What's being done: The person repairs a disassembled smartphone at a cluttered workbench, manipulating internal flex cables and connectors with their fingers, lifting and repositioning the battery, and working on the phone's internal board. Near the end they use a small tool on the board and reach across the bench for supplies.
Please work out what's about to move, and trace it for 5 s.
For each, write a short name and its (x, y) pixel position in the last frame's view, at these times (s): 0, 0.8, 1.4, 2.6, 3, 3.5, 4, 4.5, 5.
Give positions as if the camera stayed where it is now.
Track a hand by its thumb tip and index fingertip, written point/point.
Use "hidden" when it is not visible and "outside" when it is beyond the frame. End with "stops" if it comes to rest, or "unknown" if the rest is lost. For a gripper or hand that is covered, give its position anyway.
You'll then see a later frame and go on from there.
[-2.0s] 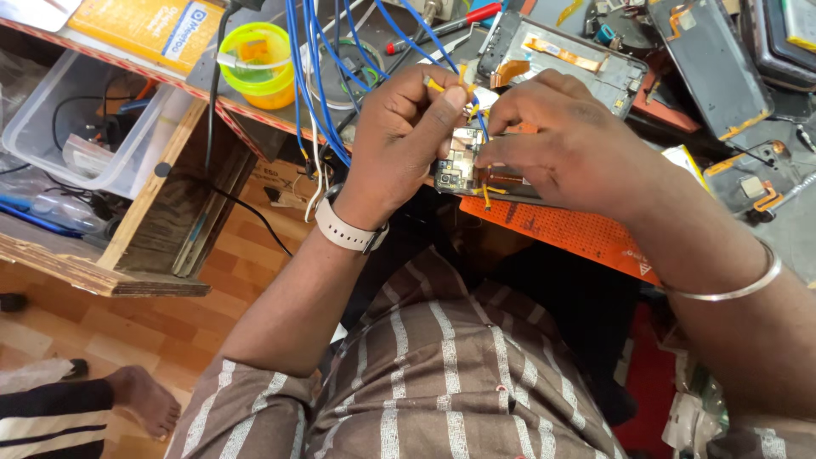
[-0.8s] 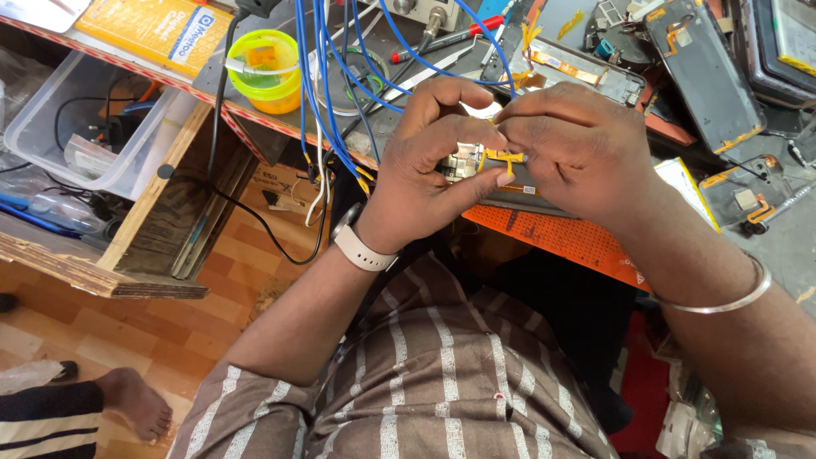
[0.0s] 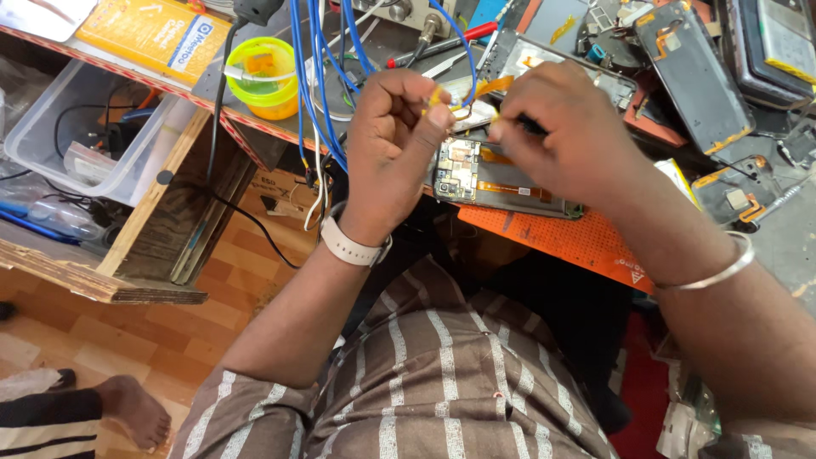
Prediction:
blue power cable bundle with yellow connectors: (462, 87) (489, 72) (499, 83) (425, 77) (384, 76) (423, 71) (445, 69) (386, 25) (382, 36)
left hand: (447, 113)/(432, 93) (494, 132)/(492, 123) (491, 148)/(499, 132) (412, 96)/(435, 111) (349, 90)/(370, 96) (387, 99)/(415, 110) (420, 81)/(429, 70) (503, 98)/(476, 42) (499, 110)/(448, 21)
right hand: (498, 132)/(510, 120) (520, 136)/(518, 113) (501, 157)/(510, 139) (527, 117)/(526, 106) (466, 143)/(475, 110) (477, 64)/(485, 59) (559, 106)/(512, 83) (520, 117)/(492, 137) (527, 122)/(494, 133)

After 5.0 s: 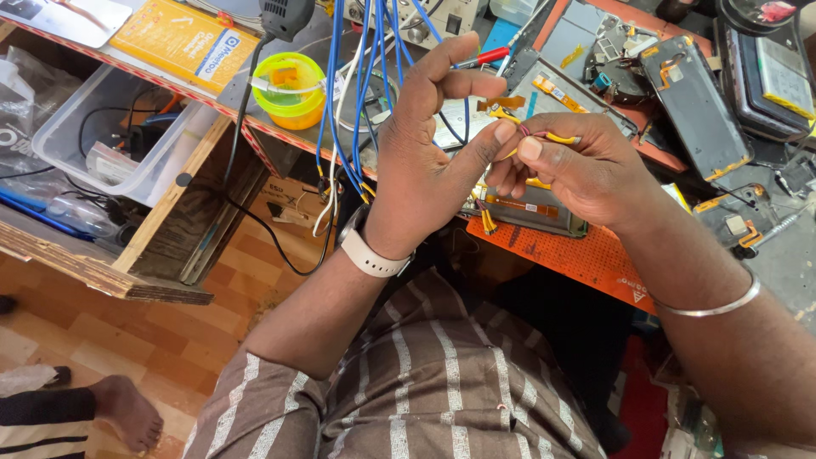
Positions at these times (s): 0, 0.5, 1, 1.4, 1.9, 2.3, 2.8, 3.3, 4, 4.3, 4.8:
blue power cable bundle with yellow connectors: (398, 61) (397, 66) (392, 60) (392, 59) (389, 65) (382, 74) (388, 98) (389, 102) stops
opened smartphone with exposed board: (523, 208) (523, 208) (523, 208) (523, 208) (523, 208) (523, 208) (523, 208) (514, 203) (506, 198) (506, 199) (495, 201)
left hand: (506, 132)/(462, 50) (503, 133)/(462, 56) (497, 133)/(456, 64) (498, 131)/(446, 62) (507, 137)/(454, 64) (512, 143)/(468, 70) (506, 240)/(476, 181) (485, 228)/(469, 172) stops
right hand: (532, 144)/(500, 152) (531, 147)/(499, 156) (526, 143)/(496, 152) (521, 147)/(491, 164) (522, 152)/(494, 164) (519, 143)/(522, 142) (520, 131)/(525, 122) (521, 172)/(505, 166) (513, 182)/(503, 171) (514, 182)/(504, 173) (509, 199)/(508, 194)

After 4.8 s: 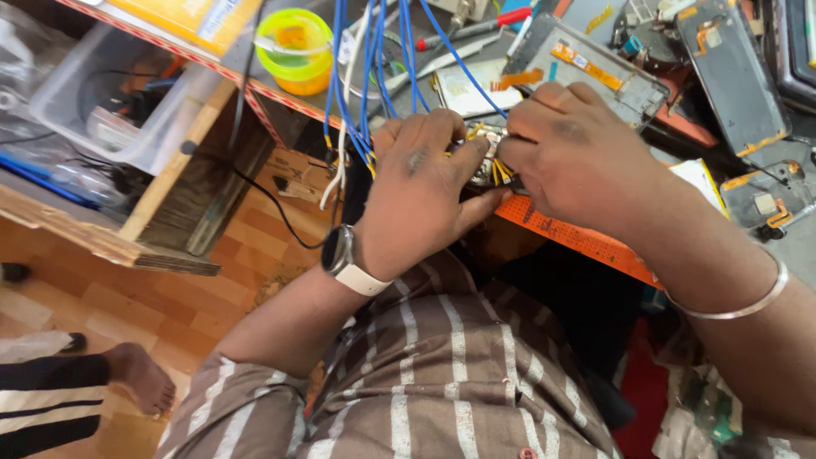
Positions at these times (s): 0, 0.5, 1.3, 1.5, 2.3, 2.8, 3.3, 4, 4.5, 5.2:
blue power cable bundle with yellow connectors: (405, 66) outside (394, 38) (392, 34) (398, 32) (399, 40) (397, 44) (396, 35) (395, 27) (382, 0)
opened smartphone with exposed board: (513, 172) (508, 156) (529, 160) (530, 154) (540, 151) (540, 152) (540, 153) (542, 154) (546, 154) (548, 151)
left hand: (498, 204)/(486, 148) (481, 200)/(477, 138) (473, 176)/(486, 158) (474, 172)/(489, 154) (503, 163)/(504, 134) (506, 161)/(511, 131) (510, 160)/(513, 128) (513, 162)/(511, 130) (507, 159)/(509, 126) (503, 152)/(510, 121)
right hand: (524, 173)/(523, 167) (499, 195)/(507, 148) (514, 204)/(509, 139) (517, 186)/(506, 136) (546, 140)/(518, 129) (552, 142)/(527, 132) (554, 148)/(529, 129) (548, 147)/(524, 128) (545, 146)/(520, 128) (545, 146)/(531, 135)

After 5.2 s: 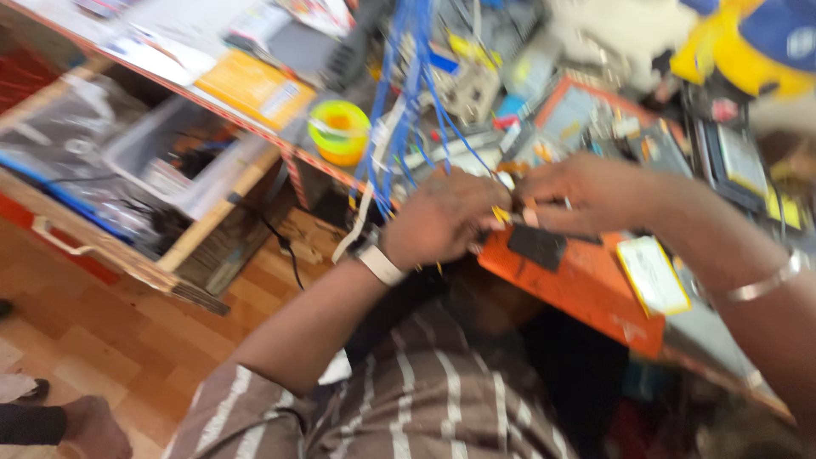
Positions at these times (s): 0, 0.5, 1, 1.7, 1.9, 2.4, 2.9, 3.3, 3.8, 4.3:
blue power cable bundle with yellow connectors: (411, 108) (412, 90) (414, 94) (409, 97) (406, 100) (403, 101) (411, 93) stops
right hand: (533, 225)/(521, 215) (538, 216)/(516, 205) (534, 216)/(507, 204) stops

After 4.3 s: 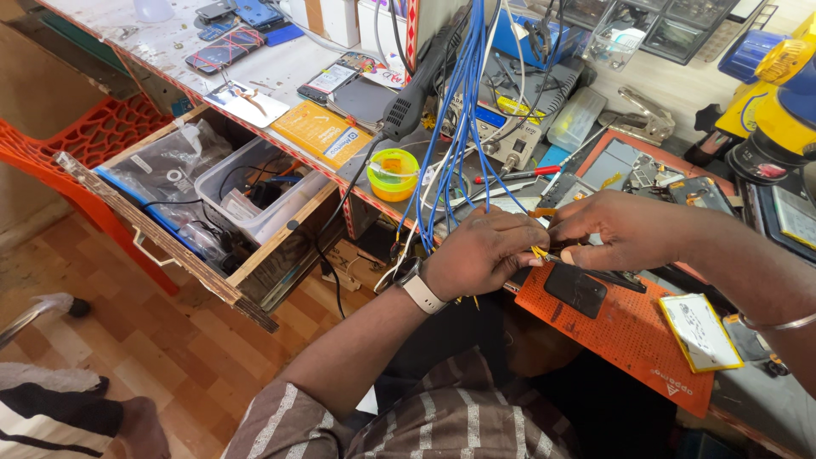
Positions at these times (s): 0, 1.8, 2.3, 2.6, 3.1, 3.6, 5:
blue power cable bundle with yellow connectors: (464, 150) (469, 174) (469, 174) (469, 174) (478, 207) (472, 202) (520, 213)
opened smartphone with exposed board: (584, 269) (552, 270) (547, 273) (545, 277) (550, 291) stops
right hand: (576, 260)/(547, 250) (541, 301)/(533, 250) (549, 292)/(533, 255) (558, 266)/(538, 257) (555, 272)/(543, 258) (558, 265)/(541, 253) (681, 357)/(726, 314)

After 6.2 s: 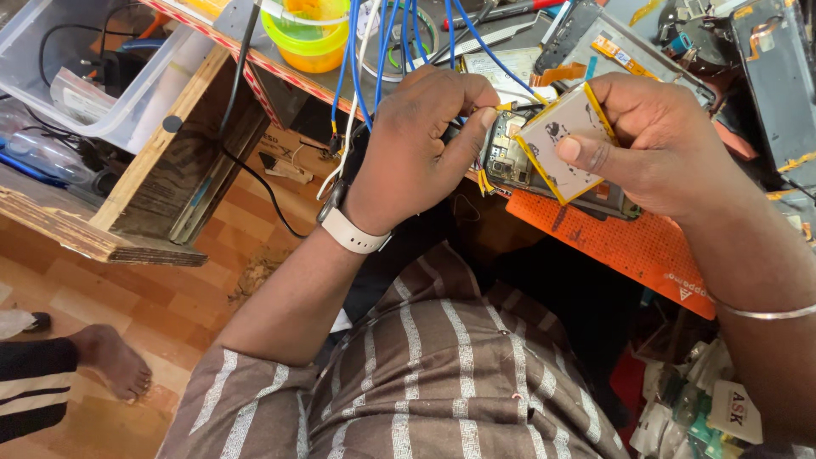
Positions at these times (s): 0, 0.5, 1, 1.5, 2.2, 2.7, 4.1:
blue power cable bundle with yellow connectors: (411, 41) (409, 45) (406, 51) (408, 52) (415, 54) (414, 62) (418, 65)
white battery with yellow edges: (569, 143) (565, 147) (567, 154) (566, 154) (568, 153) (569, 154) (570, 162)
left hand: (489, 115)/(484, 109) (490, 121)/(488, 113) (483, 138)/(496, 126) (486, 118)/(490, 96) (485, 125)/(486, 113) (485, 127)/(486, 117) (494, 146)/(502, 132)
right hand: (568, 149)/(555, 119) (563, 154)/(543, 105) (562, 162)/(543, 108) (564, 160)/(544, 112) (567, 160)/(545, 109) (566, 162)/(545, 112) (568, 167)/(543, 116)

